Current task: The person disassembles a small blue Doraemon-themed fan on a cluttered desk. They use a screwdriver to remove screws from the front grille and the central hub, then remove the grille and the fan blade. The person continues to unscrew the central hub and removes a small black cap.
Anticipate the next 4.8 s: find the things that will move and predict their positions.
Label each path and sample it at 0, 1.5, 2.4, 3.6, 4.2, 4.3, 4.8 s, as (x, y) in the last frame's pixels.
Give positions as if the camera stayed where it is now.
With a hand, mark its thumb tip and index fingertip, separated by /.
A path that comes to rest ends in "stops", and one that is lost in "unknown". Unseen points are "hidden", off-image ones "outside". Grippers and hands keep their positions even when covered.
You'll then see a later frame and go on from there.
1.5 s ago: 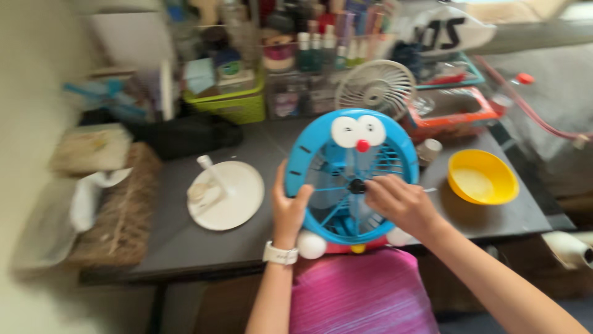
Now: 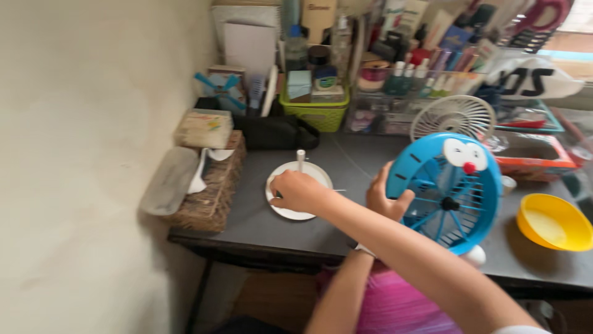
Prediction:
green and orange screwdriver: (310, 193) (446, 276) (445, 269) (495, 240) (479, 235) (480, 235) (478, 224)
small black hub cap: (449, 203) (460, 211) (457, 211) (444, 207) stops
left hand: (410, 190)/(398, 162) (418, 200)/(397, 171) (413, 199)/(396, 170) (395, 194)/(383, 169) stops
right hand: (277, 204)/(281, 195) (399, 275)/(376, 245) (420, 254)/(414, 224) (475, 234)/(520, 235) (459, 231)/(491, 231) (459, 230)/(491, 230) (476, 232)/(492, 213)

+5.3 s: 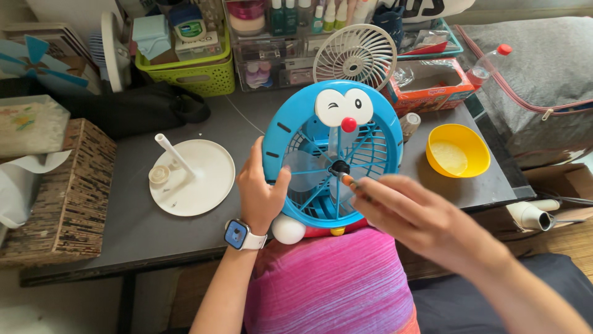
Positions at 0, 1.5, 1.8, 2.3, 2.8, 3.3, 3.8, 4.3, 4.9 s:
green and orange screwdriver: (357, 188) (356, 180) (366, 177) (363, 185) (350, 180) (362, 180) stops
right hand: (379, 213)/(359, 192) (366, 203)/(366, 180) (372, 192)/(371, 174) (361, 201)/(366, 170) (368, 207)/(357, 194) (369, 198)/(369, 169) (382, 195)/(373, 178) (375, 195)/(377, 170) (379, 200)/(376, 180)

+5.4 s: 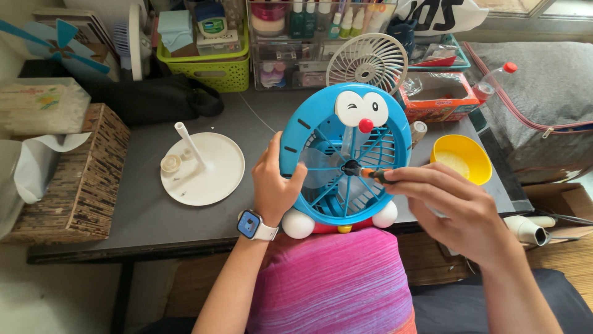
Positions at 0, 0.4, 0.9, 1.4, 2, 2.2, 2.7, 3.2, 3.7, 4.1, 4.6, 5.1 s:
green and orange screwdriver: (376, 174) (381, 175) (378, 172) (378, 181) (366, 181) (374, 172) (373, 175) (381, 174) (410, 188) (414, 178) (390, 180) (368, 179)
right hand: (403, 199)/(394, 187) (393, 193)/(396, 171) (401, 188)/(396, 181) (393, 205)/(387, 194) (378, 189)/(389, 179) (381, 168)/(387, 160) (387, 194)/(386, 179) (374, 174)/(384, 165) (348, 183)/(349, 172) (351, 182)/(348, 175) (352, 174)/(355, 166) (352, 172)/(352, 164)

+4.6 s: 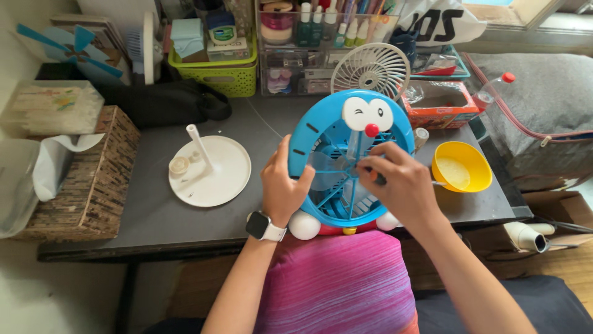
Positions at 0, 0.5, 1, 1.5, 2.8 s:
blue Doraemon fan: (350, 161) (347, 164) (337, 169) stops
green and orange screwdriver: (394, 179) (373, 178) (406, 176) (398, 173) (229, 189)
left hand: (308, 164)/(292, 133) (302, 155)/(293, 138) (312, 158)/(306, 141) (354, 190)/(350, 164) (170, 289)/(173, 282)
right hand: (357, 174)/(360, 165) (357, 172)/(357, 163) (375, 169)/(373, 166) (364, 169)/(364, 163) (215, 194)/(201, 185)

